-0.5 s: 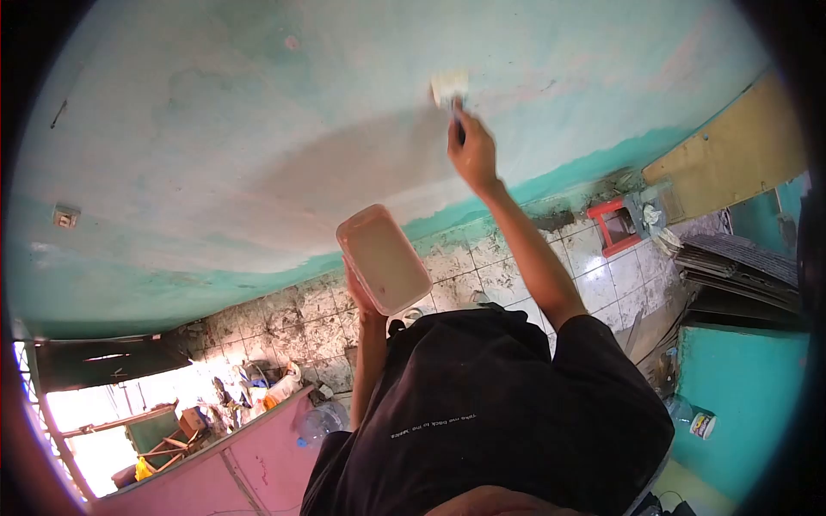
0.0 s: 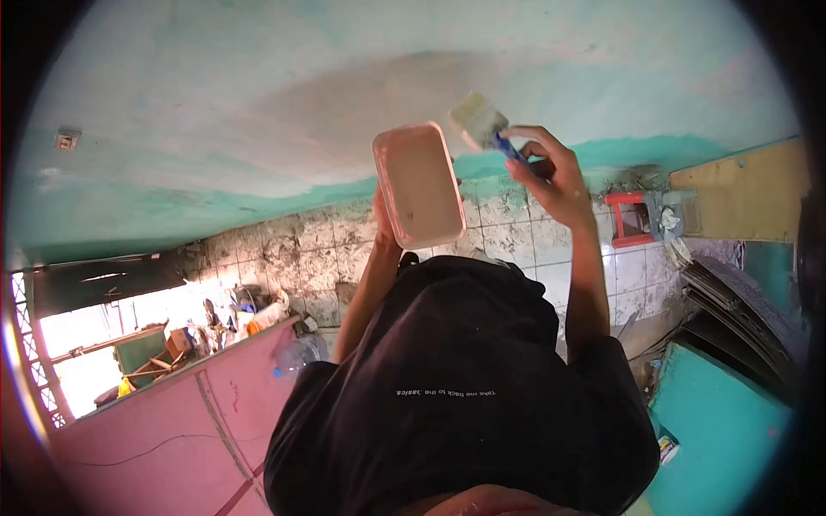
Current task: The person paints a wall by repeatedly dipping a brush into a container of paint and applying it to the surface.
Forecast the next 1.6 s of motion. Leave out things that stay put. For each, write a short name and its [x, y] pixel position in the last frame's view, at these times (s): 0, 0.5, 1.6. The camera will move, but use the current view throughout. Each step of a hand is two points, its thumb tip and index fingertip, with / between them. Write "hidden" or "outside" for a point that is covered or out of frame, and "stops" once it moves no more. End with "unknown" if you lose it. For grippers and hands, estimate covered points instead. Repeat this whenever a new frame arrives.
pink rectangular plastic paint container: [418, 186] [485, 202] [506, 205]
paintbrush with blue handle: [496, 137] [568, 226] [533, 231]
left hand: [391, 173]/[426, 157] [472, 187]/[496, 174] [449, 183]/[493, 169]
right hand: [511, 165]/[507, 135] [584, 254]/[590, 220] [551, 245]/[541, 229]

